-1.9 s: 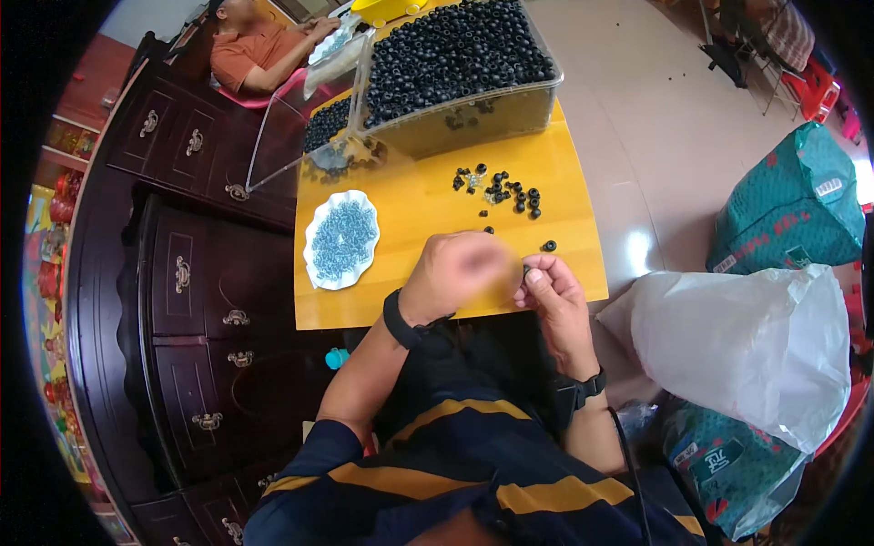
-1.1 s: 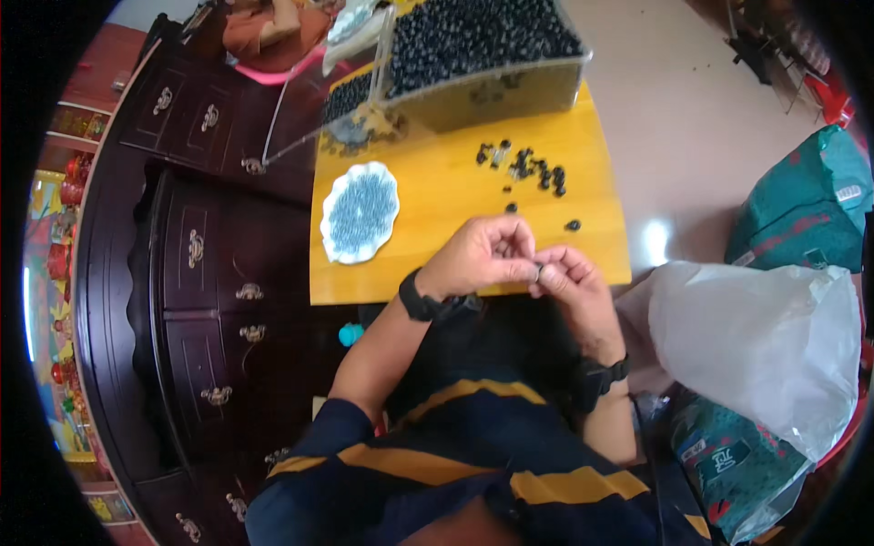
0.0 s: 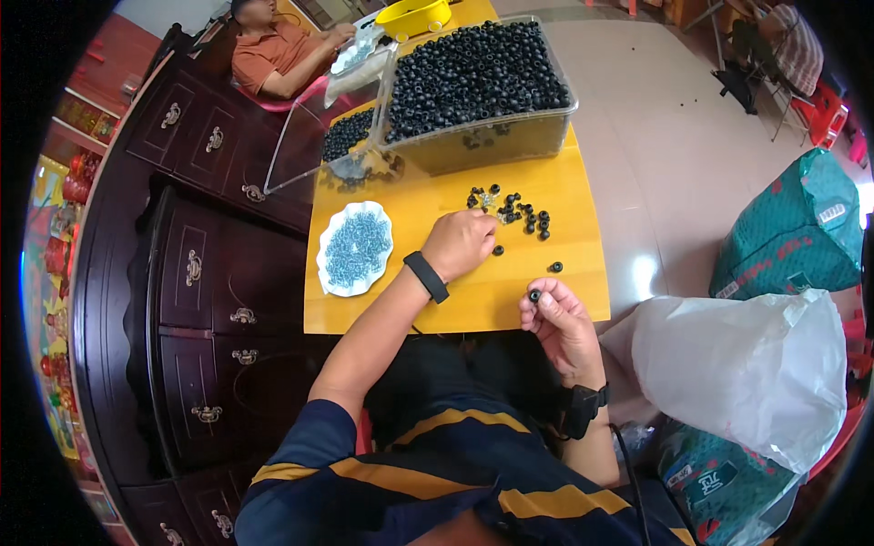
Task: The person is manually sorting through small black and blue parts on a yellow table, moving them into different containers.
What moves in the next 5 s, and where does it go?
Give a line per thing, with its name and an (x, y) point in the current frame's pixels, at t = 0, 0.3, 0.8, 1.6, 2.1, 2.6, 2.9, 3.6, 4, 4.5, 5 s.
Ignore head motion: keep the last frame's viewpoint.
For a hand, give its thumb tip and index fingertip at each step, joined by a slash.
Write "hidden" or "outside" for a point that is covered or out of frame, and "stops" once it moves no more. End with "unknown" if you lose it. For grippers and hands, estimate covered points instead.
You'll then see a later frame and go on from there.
round black plastic cap: (534, 295) (535, 297) (531, 293) (526, 301) (510, 320) (512, 320) (513, 320) (583, 278) (575, 264) (558, 265) (558, 265)
small black plug: (507, 257) (512, 267) (523, 288) (520, 301) hidden hidden hidden hidden hidden hidden hidden
left hand: (490, 237)/(489, 233) (479, 240)/(479, 235) (516, 292)/(522, 283) (514, 304)/(517, 295) (501, 332)/(515, 312) (506, 332)/(514, 320) (510, 332)/(517, 319) (521, 519)/(552, 508) (331, 512)/(355, 524) (489, 231)/(495, 225) (507, 230)/(507, 227)
right hand: (545, 294)/(533, 288) (544, 296)/(535, 291) (543, 293)/(531, 287) (537, 298)/(529, 291) (517, 318)/(528, 310) (516, 319)/(531, 316) (520, 320)/(534, 315) (590, 279)/(593, 272) (587, 266)/(589, 258) (582, 274)/(584, 262) (511, 295)/(510, 288)

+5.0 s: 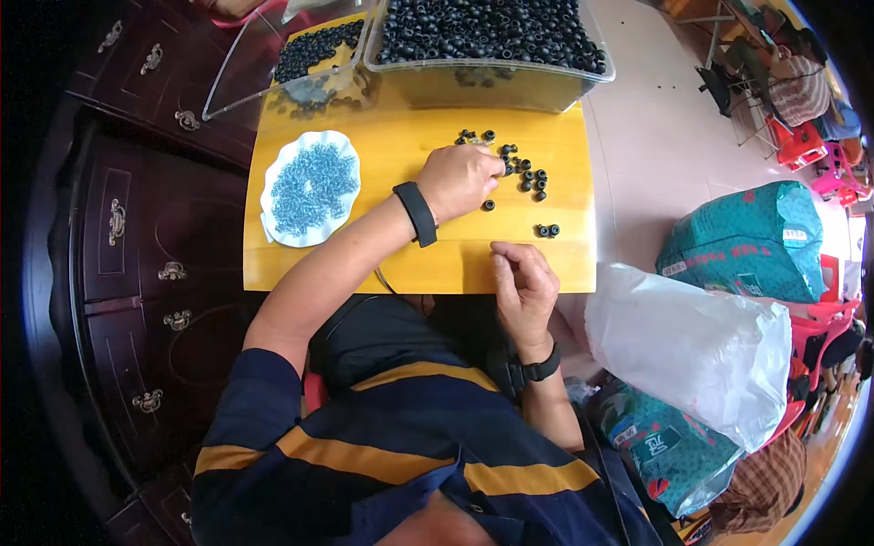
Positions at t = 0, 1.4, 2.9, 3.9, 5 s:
left hand: (495, 181)/(494, 177) (515, 253)/(518, 244) (461, 219)/(464, 213) (500, 254)/(510, 234) (438, 224)/(456, 197)
right hand: (501, 256)/(501, 248) (526, 259)/(531, 242) (535, 246)/(522, 234) (520, 249)/(509, 237) (525, 249)/(520, 241)

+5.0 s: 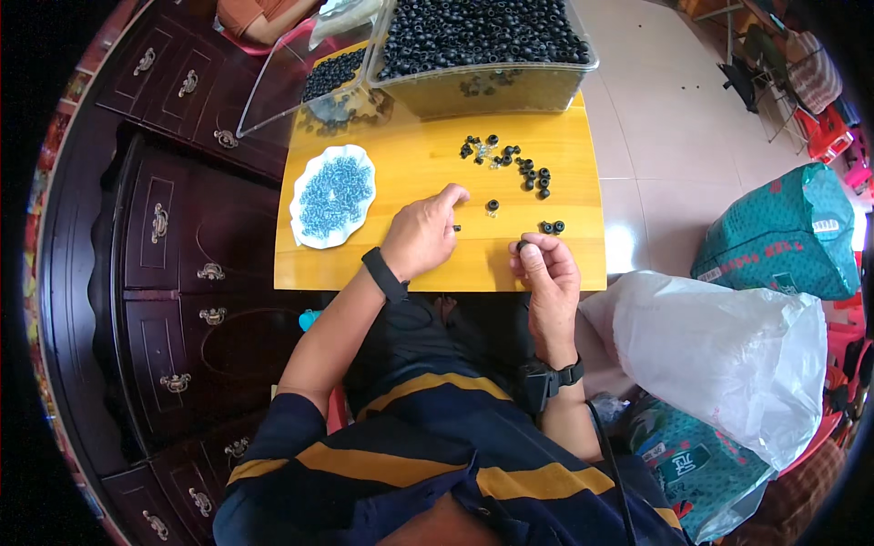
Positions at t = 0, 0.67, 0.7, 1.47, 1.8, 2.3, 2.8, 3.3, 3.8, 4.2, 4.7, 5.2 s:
round black plastic cap: (522, 246) (527, 245) (527, 245) (520, 247) (517, 249) (500, 265) (510, 254) (512, 250) (506, 253) stops
small black plug: (457, 228) (457, 228) (457, 228) (457, 228) (457, 228) (457, 228) (457, 228) (476, 230) (489, 240) (501, 248) (504, 255) hidden
left hand: (449, 226)/(464, 200) (490, 218)/(494, 211) (491, 219)/(495, 211) (509, 245)/(508, 239) (506, 249)/(508, 243) (495, 273)/(500, 252) (460, 222)/(464, 210) (469, 235)/(472, 232) (486, 240)/(491, 231) (496, 254)/(501, 242) (496, 260)/(500, 249) (496, 263)/(495, 250)
right hand: (529, 246)/(525, 238) (535, 245)/(530, 236) (536, 245)/(530, 235) (529, 246)/(524, 233) (522, 250)/(518, 236) (509, 264)/(503, 255) (523, 254)/(513, 243) (522, 253)/(513, 239) (516, 255)/(508, 244) stops

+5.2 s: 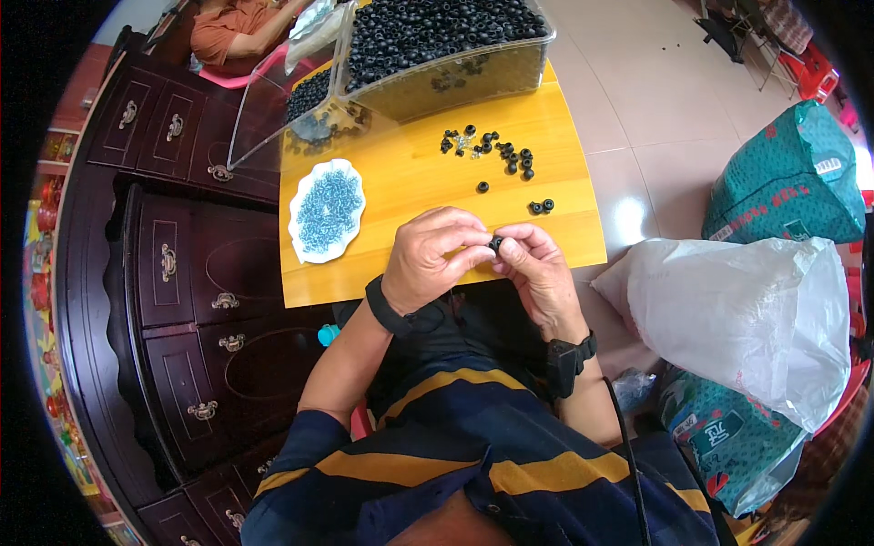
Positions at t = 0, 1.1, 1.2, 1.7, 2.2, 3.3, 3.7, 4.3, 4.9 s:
round black plastic cap: (497, 243) (485, 262) (483, 261) (538, 237) (571, 224) (572, 203) hidden hidden hidden
left hand: (487, 251)/(484, 239) (488, 277)/(487, 257) (486, 277)/(484, 257) (452, 301)/(448, 280) outside (130, 344)/(110, 391) (339, 277)/(337, 268) (401, 274)/(401, 272) (399, 272)/(397, 270)
right hand: (507, 241)/(501, 233) (497, 257)/(499, 245) (495, 258)/(498, 247) (547, 236)/(548, 228) (575, 224)/(581, 220) (577, 210)/(582, 199) (517, 166)/(518, 159) (492, 161)/(494, 152) (479, 161)/(483, 159)

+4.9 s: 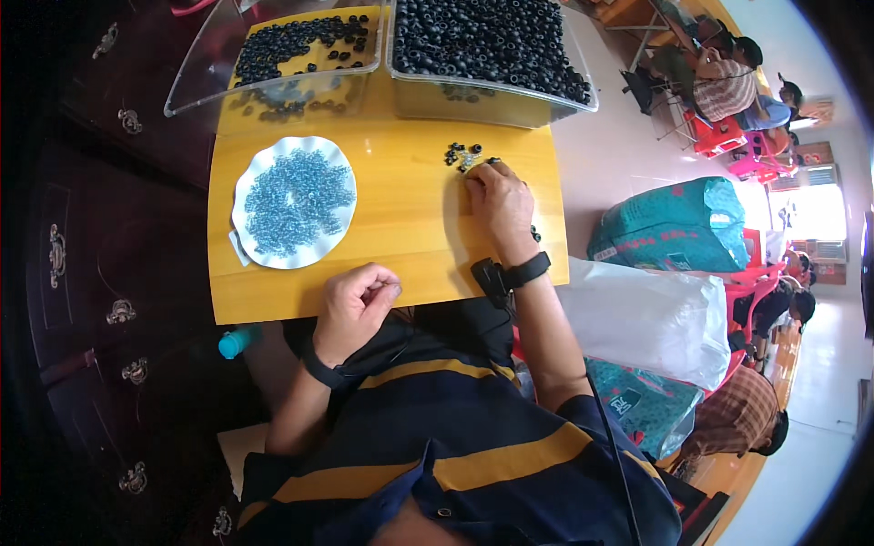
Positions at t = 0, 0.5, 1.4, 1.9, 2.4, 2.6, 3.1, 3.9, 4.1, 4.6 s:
round black plastic cap: (485, 211) (485, 211) (485, 211) (485, 211) (485, 211) (485, 211) (485, 211) (494, 209) (500, 215) (474, 240)
small black plug: hidden hidden hidden (450, 171) (462, 187) stops
left hand: (395, 287)/(393, 286) (414, 283)/(410, 274) (439, 165)/(431, 165) (411, 194)/(409, 194) (415, 216)/(416, 208) (420, 223)/(419, 220) (419, 235)/(417, 234) (424, 245)/(420, 241) (438, 246)/(435, 241) (463, 244)/(465, 236)
right hand: (472, 181)/(473, 179) (475, 185)/(480, 181) (478, 169)/(480, 166) (456, 170)/(455, 165) (480, 178)/(481, 175) (476, 212)/(478, 209) (505, 213)/(504, 203) (494, 216)/(500, 206) (497, 222)/(505, 210) (473, 248)/(472, 233)

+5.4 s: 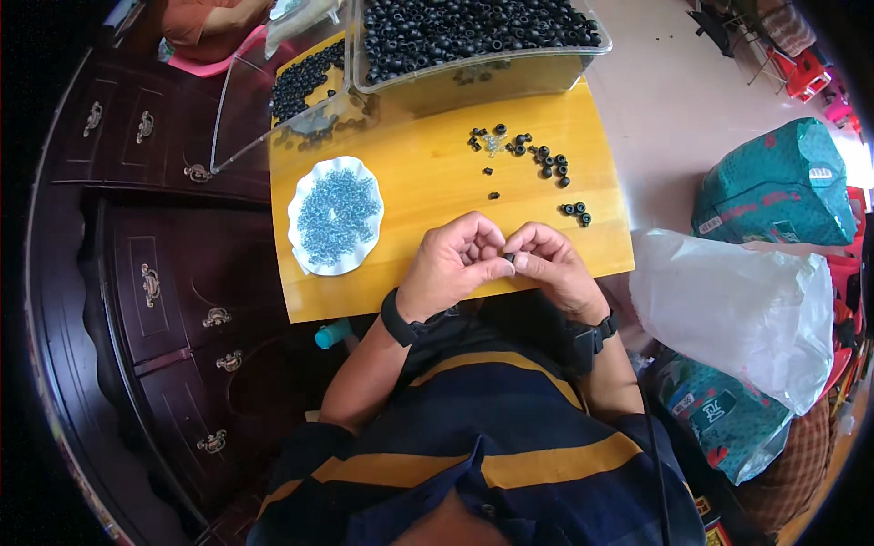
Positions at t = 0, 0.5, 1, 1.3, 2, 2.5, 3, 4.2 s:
round black plastic cap: (508, 257) (546, 222) (542, 220) (538, 222) (533, 228) (528, 229) hidden hidden
small black plug: (493, 195) (493, 195) (506, 212) (515, 224) (531, 231) hidden hidden hidden
left hand: (509, 265)/(500, 246) (488, 199)/(487, 181) (489, 203)/(488, 198) (511, 229)/(509, 220) (525, 238)/(524, 229) (525, 239)/(522, 231) (525, 256)/(533, 229) (535, 273)/(533, 253)
right hand: (517, 256)/(509, 246) (558, 223)/(545, 210) (554, 220)/(541, 208) (552, 221)/(540, 209) (544, 226)/(532, 216) (540, 228)/(530, 217) (542, 237)/(535, 219) (539, 251)/(542, 236)

